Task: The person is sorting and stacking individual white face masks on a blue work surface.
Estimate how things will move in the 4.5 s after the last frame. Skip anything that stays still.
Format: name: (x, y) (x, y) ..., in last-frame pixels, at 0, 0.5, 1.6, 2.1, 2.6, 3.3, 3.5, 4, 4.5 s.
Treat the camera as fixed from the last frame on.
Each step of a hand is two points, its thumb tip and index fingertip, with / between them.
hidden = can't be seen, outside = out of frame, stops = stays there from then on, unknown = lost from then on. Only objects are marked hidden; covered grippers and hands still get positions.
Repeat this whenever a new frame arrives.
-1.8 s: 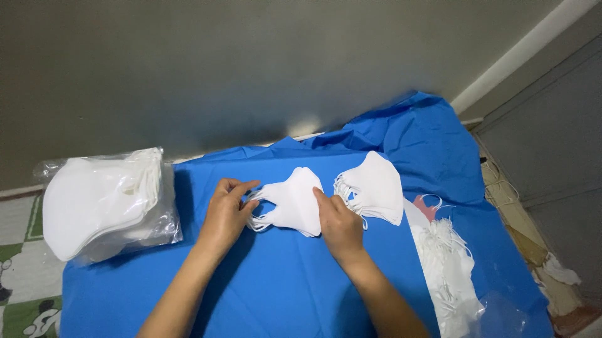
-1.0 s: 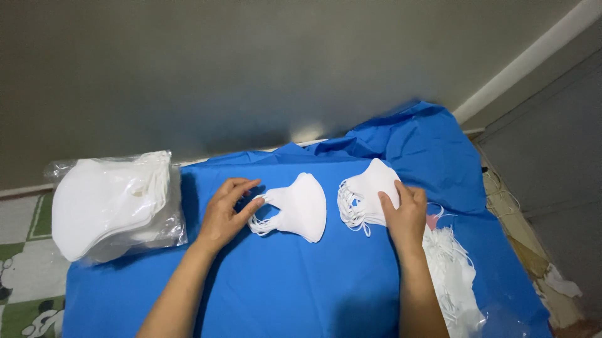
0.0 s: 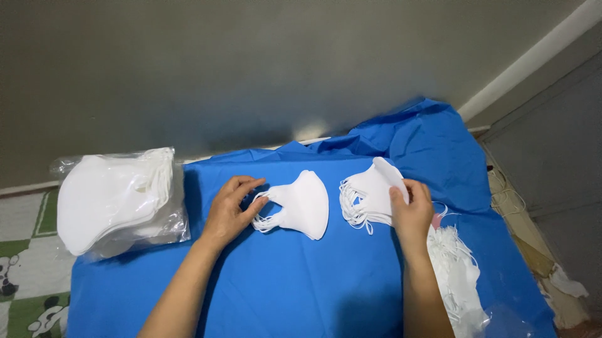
white face mask: (382, 188) (322, 203) (302, 203) (304, 204) (304, 204) (304, 204) hidden hidden hidden
white face mask: hidden (382, 191) (382, 191) (382, 191) (381, 188) (365, 193) (328, 206) (301, 202) (303, 203)
left hand: (266, 199)/(265, 181) (286, 212)/(293, 195) (265, 203)/(271, 190) (263, 200)/(269, 190) (270, 200)/(268, 185) (282, 203)/(273, 174) (308, 233)/(300, 187) (265, 200)/(269, 187) (256, 208)/(268, 191)
right hand: (394, 189)/(400, 182) (343, 210)/(350, 187) (319, 211)/(322, 196) (390, 193)/(402, 185) (385, 193)/(398, 185) (387, 199)/(394, 182) (350, 212)/(362, 187) (324, 209)/(322, 191) (319, 212)/(320, 194)

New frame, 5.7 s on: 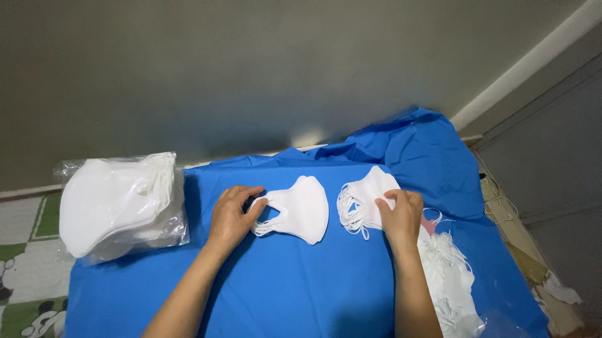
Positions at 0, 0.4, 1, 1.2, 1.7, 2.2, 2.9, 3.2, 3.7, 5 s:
white face mask: (375, 195) (380, 192) (321, 207) (302, 208) (299, 208) (303, 208) (303, 208) (303, 208) (303, 208) hidden
white face mask: hidden hidden (378, 198) (378, 198) (378, 198) (378, 198) (378, 198) (375, 197) (375, 197) (299, 208)
left hand: (267, 200)/(262, 190) (268, 201)/(263, 188) (282, 212)/(286, 203) (269, 203)/(270, 194) (260, 210)/(265, 193) (268, 205)/(262, 186) (257, 195)/(255, 185) (257, 196)/(256, 186) (258, 195)/(257, 186) (261, 211)/(266, 195)
right hand: (377, 200)/(387, 197) (388, 199)/(392, 193) (344, 213)/(344, 193) (326, 212)/(325, 196) (316, 214)/(317, 199) (365, 200)/(368, 188) (377, 203)/(397, 191) (375, 203)/(393, 196) (385, 201)/(391, 203) (317, 215)/(317, 200)

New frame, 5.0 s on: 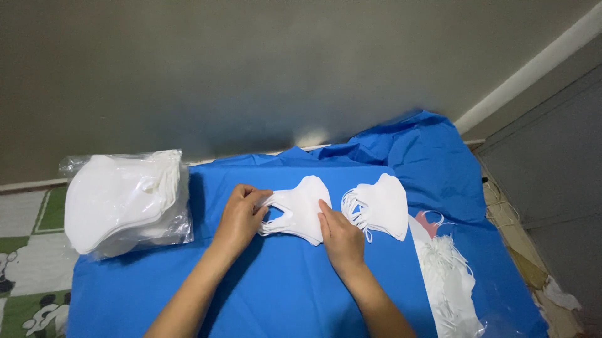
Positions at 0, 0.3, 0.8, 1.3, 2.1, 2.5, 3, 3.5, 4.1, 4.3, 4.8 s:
white face mask: (384, 205) (384, 205) (384, 205) (381, 201) (363, 219) (317, 211) (302, 207) (307, 209) stops
left hand: (264, 211)/(270, 194) (270, 209)/(269, 192) (267, 197)/(263, 183) (268, 199)/(264, 185) (297, 220)/(294, 186) (275, 208)/(276, 193) (269, 210)/(267, 191) (268, 213)/(267, 194) (272, 201)/(267, 185) (274, 202)/(268, 186) (285, 206)/(283, 183)
right hand: (321, 216)/(321, 200) (333, 215)/(331, 202) (386, 202)/(405, 194) (385, 203)/(402, 192) (392, 216)/(394, 207) (342, 209)/(344, 194) (326, 204)/(324, 191) (331, 208)/(331, 194) (384, 208)/(404, 203) (384, 208)/(401, 203) (392, 205)/(397, 197)

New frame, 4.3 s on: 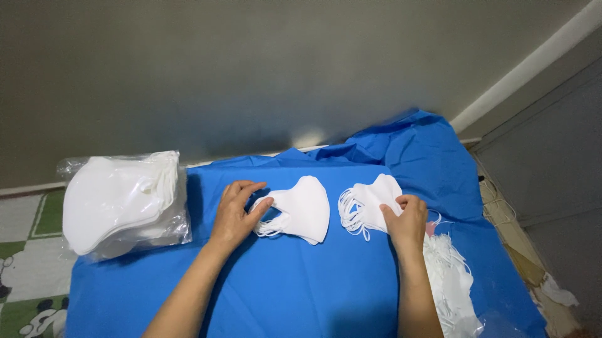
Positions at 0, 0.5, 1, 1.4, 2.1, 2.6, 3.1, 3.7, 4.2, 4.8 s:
white face mask: (378, 201) (377, 200) (317, 209) (300, 207) (305, 208) (305, 208) (305, 208) (305, 208) (305, 208) hidden
white face mask: hidden hidden (381, 204) (381, 204) (381, 204) (381, 204) (378, 201) (379, 201) (354, 213) (303, 208)
left hand: (271, 201)/(265, 186) (283, 205)/(280, 183) (279, 207)/(281, 191) (263, 203)/(267, 191) (267, 210)/(269, 193) (273, 207)/(266, 191) (274, 207)/(266, 190) (275, 208)/(266, 190) (302, 227)/(289, 178) (265, 202)/(268, 193)
right hand: (381, 207)/(398, 202) (389, 203)/(394, 195) (341, 212)/(344, 190) (317, 210)/(322, 191) (331, 212)/(329, 198) (385, 203)/(404, 195) (391, 205)/(404, 191) (394, 202)/(400, 188) (383, 211)/(390, 202) (324, 204)/(325, 186)

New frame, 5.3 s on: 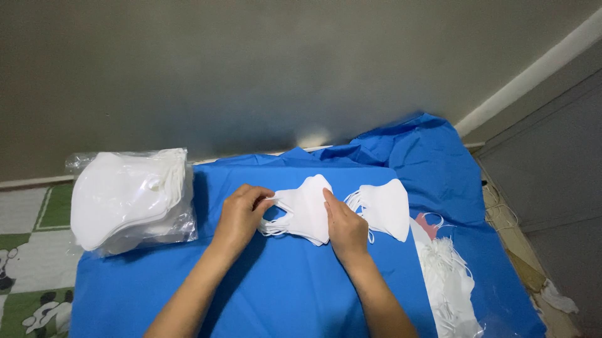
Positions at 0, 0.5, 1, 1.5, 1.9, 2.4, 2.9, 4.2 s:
white face mask: (386, 207) (386, 207) (386, 207) (384, 203) (384, 202) (384, 200) (384, 214) (310, 207)
left hand: (271, 202)/(272, 194) (278, 213)/(282, 191) (277, 210)/(280, 190) (277, 210)/(280, 190) (280, 209)/(280, 190) (279, 210)/(280, 190) (282, 204)/(281, 177) (278, 209)/(272, 188)
right hand: (328, 204)/(326, 190) (327, 205)/(325, 193) (388, 206)/(408, 195) (388, 205)/(409, 192) (389, 206)/(409, 190) (390, 207)/(406, 192) (409, 218)/(425, 193) (350, 203)/(348, 190)

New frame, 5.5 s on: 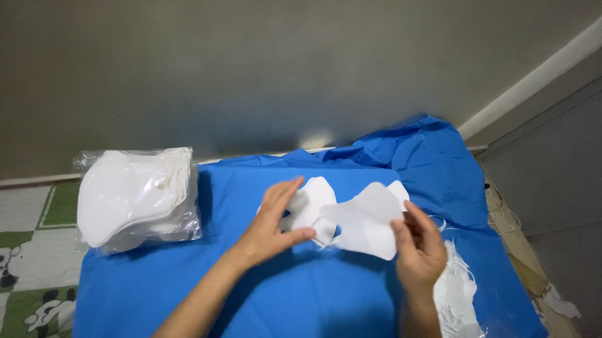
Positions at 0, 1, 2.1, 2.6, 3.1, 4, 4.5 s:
white face mask: (365, 222) (309, 209) (312, 210) (312, 210) (312, 210) hidden hidden
white face mask: hidden (389, 209) (389, 209) (388, 205) (412, 203) (313, 207) (314, 211)
left hand: (314, 234)/(304, 180) (270, 209)/(273, 190) (274, 196)/(268, 183) (274, 197)/(269, 183) (275, 195)/(275, 178) (274, 201)/(278, 192) (287, 204)/(274, 185)
right hand: (394, 225)/(410, 208) (332, 212)/(327, 200) (390, 212)/(412, 201) (389, 213)/(414, 197) (433, 211)/(430, 205) (333, 216)/(330, 199) (329, 214)/(342, 195)

